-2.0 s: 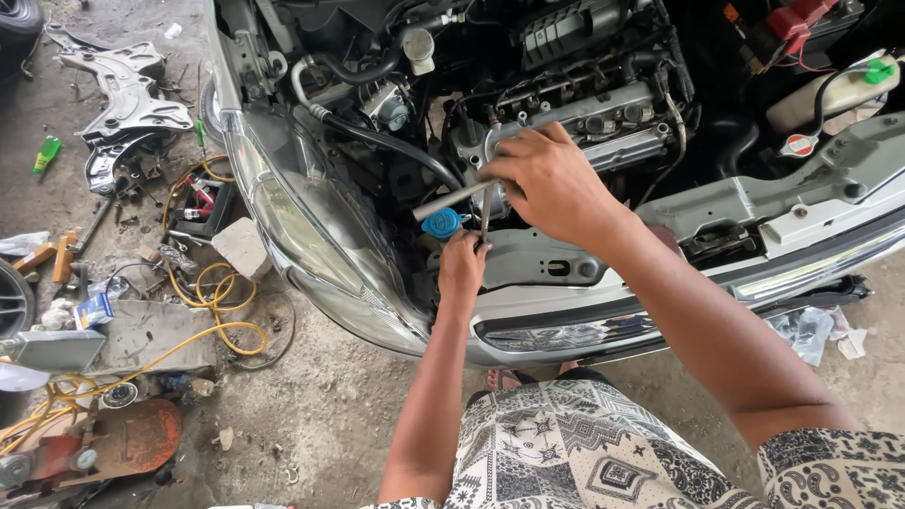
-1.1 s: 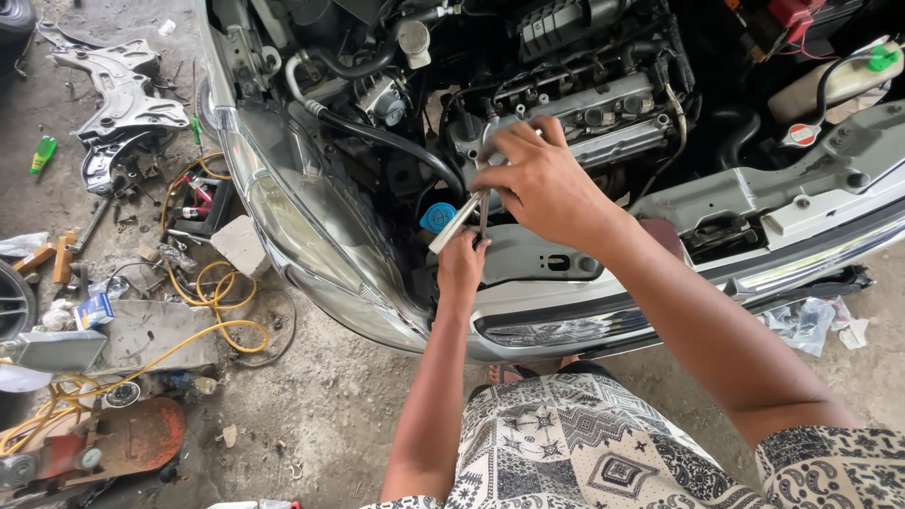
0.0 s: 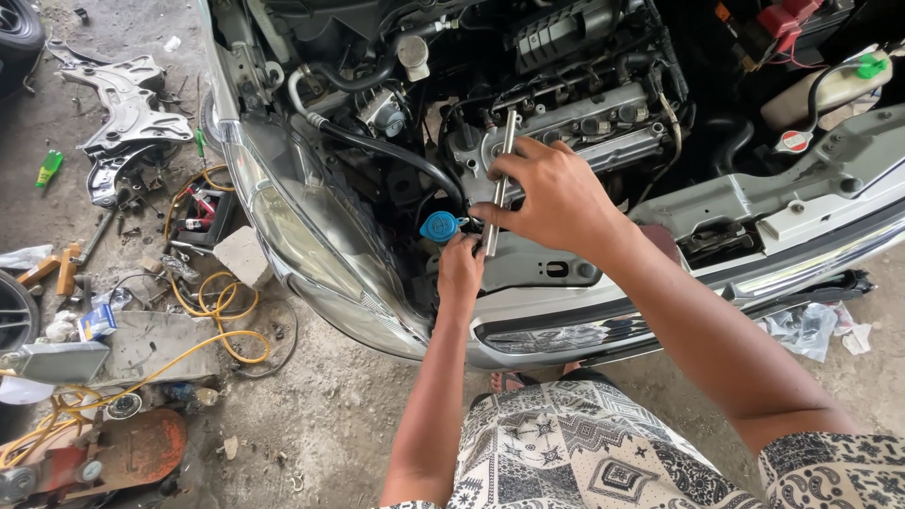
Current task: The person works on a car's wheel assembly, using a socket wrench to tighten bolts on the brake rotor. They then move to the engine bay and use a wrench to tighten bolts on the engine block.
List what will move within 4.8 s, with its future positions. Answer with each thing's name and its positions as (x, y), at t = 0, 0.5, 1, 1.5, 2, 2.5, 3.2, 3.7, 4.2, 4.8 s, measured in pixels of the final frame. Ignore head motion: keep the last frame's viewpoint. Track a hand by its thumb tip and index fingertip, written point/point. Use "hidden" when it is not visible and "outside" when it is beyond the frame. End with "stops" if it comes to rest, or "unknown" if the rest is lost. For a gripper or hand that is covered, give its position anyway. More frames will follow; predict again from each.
metal T-handle socket wrench: (496, 198) (493, 197) (486, 199) (498, 199) (489, 207) (494, 211) (664, 190) (692, 121) (615, 125) (549, 118)
left hand: (484, 249)/(477, 239) (482, 248)/(476, 240) (487, 247)/(477, 241) (488, 248)/(478, 241) (490, 246)/(480, 241) (490, 247)/(480, 241) (494, 250)/(484, 247) (578, 173)/(566, 166) (538, 170)/(524, 153) (507, 151)/(503, 146)
right hand: (480, 210)/(493, 181) (503, 182)/(495, 190) (507, 196)/(479, 186) (492, 208)/(481, 188) (505, 184)/(488, 196) (522, 216)/(477, 162) (711, 195)/(700, 195) (723, 130)/(714, 125) (666, 101)/(655, 100) (573, 84)/(568, 80)

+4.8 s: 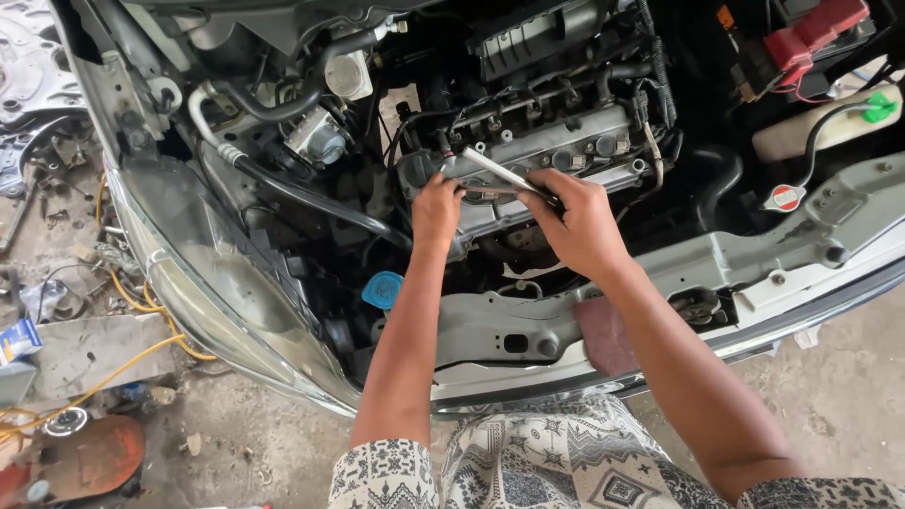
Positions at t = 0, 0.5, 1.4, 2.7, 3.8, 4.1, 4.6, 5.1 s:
metal T-handle socket wrench: (506, 184) (490, 173) (488, 182) (495, 171) (494, 177) (500, 166) (504, 186) (490, 191)
right hand: (526, 192)/(521, 183) (512, 178)/(502, 168) (500, 181)/(488, 171) (518, 181)/(488, 159) (493, 192)/(481, 169) (515, 193)/(502, 125) (493, 197)/(484, 185) (511, 186)/(496, 198)

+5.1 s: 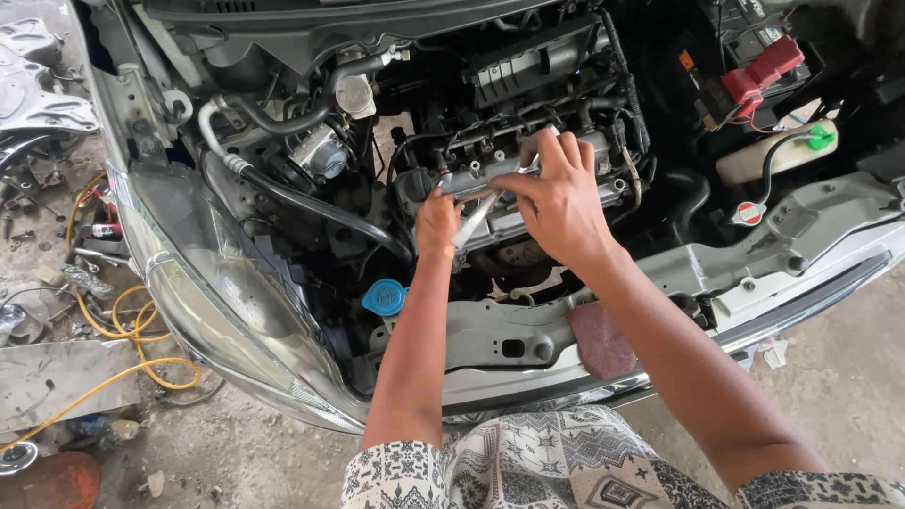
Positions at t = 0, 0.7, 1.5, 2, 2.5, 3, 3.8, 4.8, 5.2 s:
metal T-handle socket wrench: (489, 195) (495, 184) (540, 177) (530, 173) (532, 178) (532, 165) (540, 169) (537, 164) (533, 164)
left hand: (461, 207)/(453, 204) (463, 206)/(454, 203) (507, 195)/(501, 190) (505, 194)/(497, 193) (505, 191)/(495, 191) stops
right hand: (519, 178)/(505, 190) (525, 186)/(494, 163) (571, 171)/(559, 158) (563, 161)/(558, 153) (552, 152)/(549, 145) (575, 159)/(545, 129) (560, 149)/(559, 136) (567, 149)/(561, 105) (560, 146)/(548, 141)

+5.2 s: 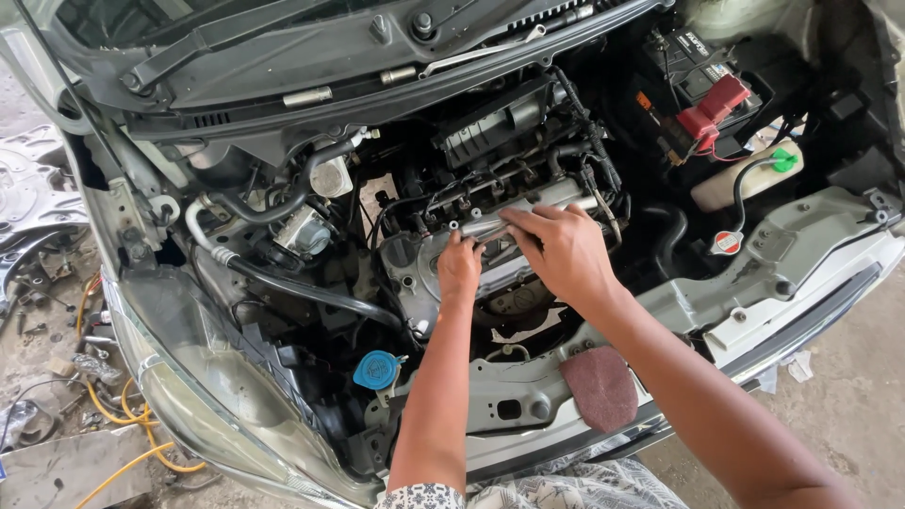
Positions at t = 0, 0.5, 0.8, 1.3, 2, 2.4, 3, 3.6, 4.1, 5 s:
metal T-handle socket wrench: (501, 229) (503, 218) (493, 226) (498, 224) (500, 220) (501, 222) (551, 224) (573, 209) (560, 205) (566, 208)
left hand: (484, 247)/(473, 246) (483, 246)/(472, 246) (485, 246)/(475, 247) (485, 245)/(474, 244) (485, 244)/(473, 244) (487, 248)/(473, 246) (525, 230)/(511, 232) (531, 231)/(517, 236) (536, 226)/(528, 237) (526, 231)/(519, 237)
right hand: (512, 224)/(501, 219) (522, 220)/(508, 188) (504, 229)/(503, 223) (518, 219)/(506, 193) (521, 225)/(499, 197) (517, 222)/(511, 213) (574, 211)/(573, 200) (613, 195)/(612, 190) (621, 195)/(601, 176) (594, 214)/(604, 166)

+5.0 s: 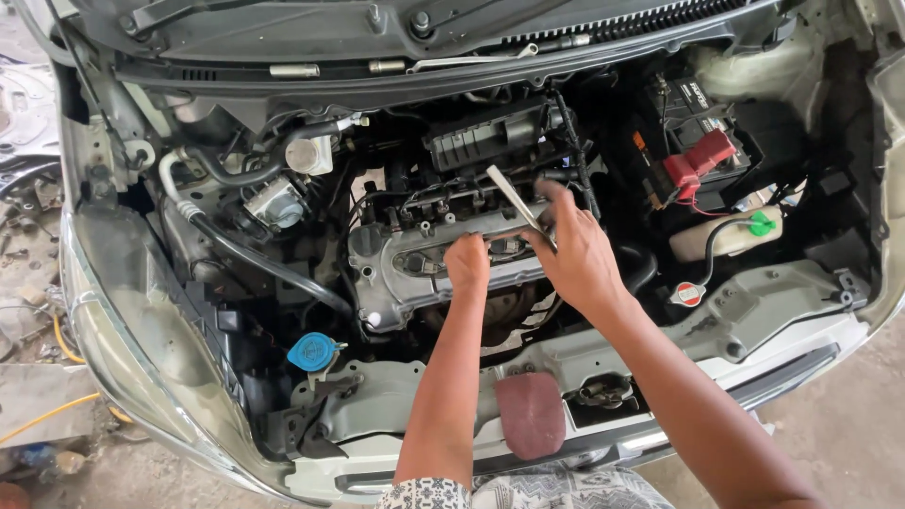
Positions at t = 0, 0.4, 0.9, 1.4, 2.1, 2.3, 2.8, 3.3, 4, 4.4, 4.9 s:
metal T-handle socket wrench: (519, 228) (514, 226) (526, 217) (521, 233) (605, 263) (626, 262) (591, 235) (590, 234) (670, 244) (754, 324) (781, 386)
left hand: (488, 245)/(480, 250) (490, 245)/(483, 248) (490, 244)/(481, 252) (486, 247)/(481, 254) (530, 251)/(528, 234) (537, 253)/(530, 233) (534, 245)/(527, 234) (538, 242)/(532, 250) (565, 237)/(561, 238) (656, 349)/(651, 344) (657, 380)/(653, 376)
right hand: (527, 234)/(542, 189) (531, 224)/(527, 216) (541, 225)/(549, 167) (535, 216)/(520, 212) (635, 279)/(619, 279) (654, 273)/(640, 273) (648, 236)/(635, 236) (649, 229)/(643, 220) (733, 247)/(768, 192) (822, 305)/(809, 281) (856, 395)/(840, 356)

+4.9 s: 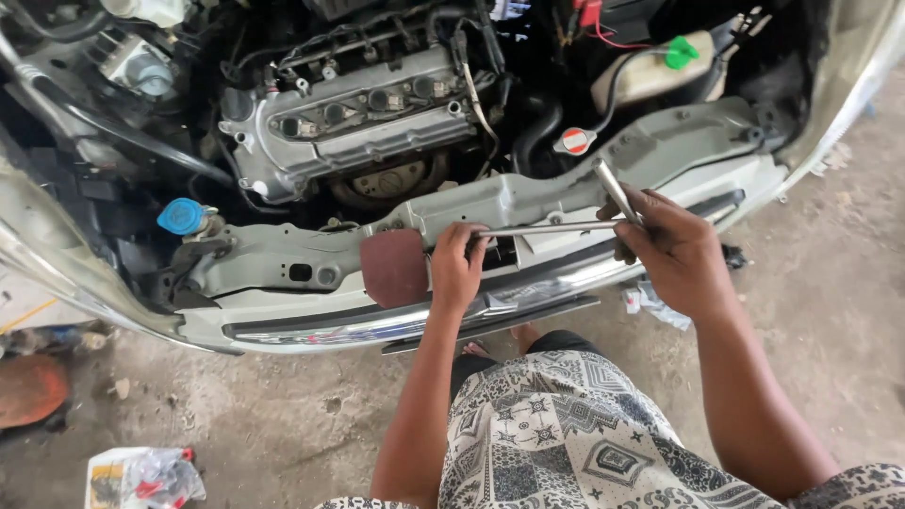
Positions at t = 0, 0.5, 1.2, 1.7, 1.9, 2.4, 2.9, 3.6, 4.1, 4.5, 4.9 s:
metal T-handle socket wrench: (580, 226) (646, 263) (672, 204) (664, 203) (669, 210) (643, 226) (622, 226) (648, 212) (630, 224) stops
left hand: (484, 233)/(483, 229) (545, 240)/(544, 228) (597, 222)/(590, 214) (592, 225)/(572, 225) (585, 233)/(575, 224) (575, 241)/(568, 229) (573, 235)/(560, 224) (576, 239)/(563, 227) stops
right hand: (622, 223)/(615, 183) (693, 287)/(689, 270) (786, 223)/(766, 209) (777, 248)/(752, 221) (757, 237)/(750, 204) (730, 263)/(722, 250) (725, 262)/(703, 257) (739, 260)/(728, 219) (710, 265)/(686, 255) (690, 278)/(697, 254) (716, 256)/(701, 249)

